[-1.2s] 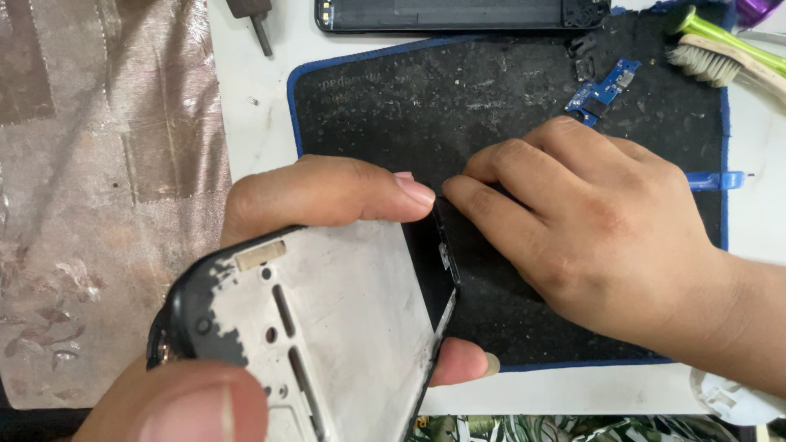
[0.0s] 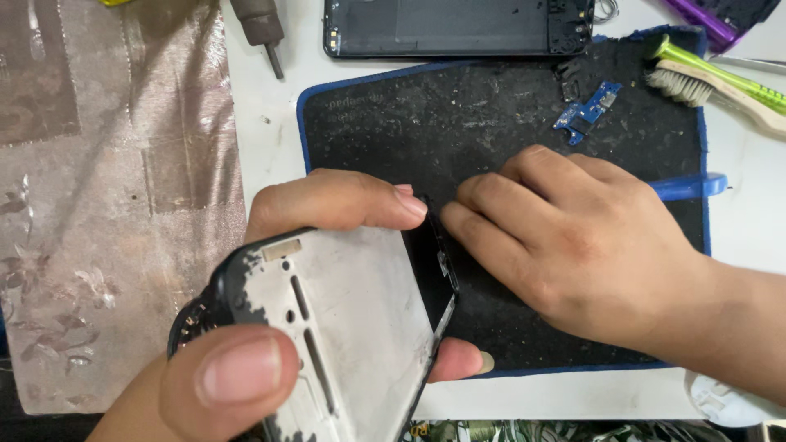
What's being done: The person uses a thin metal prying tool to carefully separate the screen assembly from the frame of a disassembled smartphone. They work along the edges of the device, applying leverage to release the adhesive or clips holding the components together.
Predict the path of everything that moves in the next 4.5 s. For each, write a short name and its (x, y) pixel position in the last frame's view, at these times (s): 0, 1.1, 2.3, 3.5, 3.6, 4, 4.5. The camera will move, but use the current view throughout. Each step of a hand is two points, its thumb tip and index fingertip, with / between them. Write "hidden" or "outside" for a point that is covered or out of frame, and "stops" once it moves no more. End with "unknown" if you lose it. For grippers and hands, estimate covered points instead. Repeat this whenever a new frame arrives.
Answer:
blue-handled prying tool: (678, 188) (731, 165) (689, 166) (685, 166) (681, 164) (684, 168) (674, 165)
left hand: (399, 396)/(400, 211) (307, 411)/(376, 226) (402, 270)/(395, 234) (431, 308)/(402, 249) (432, 295)/(403, 237) (428, 289)/(391, 234) (419, 279)/(406, 231)
right hand: (496, 254)/(452, 204) (511, 210)/(477, 177) (495, 217)/(458, 177) (495, 216)/(456, 178) (495, 221)/(454, 178) (496, 219)/(456, 179) (499, 237)/(454, 186)

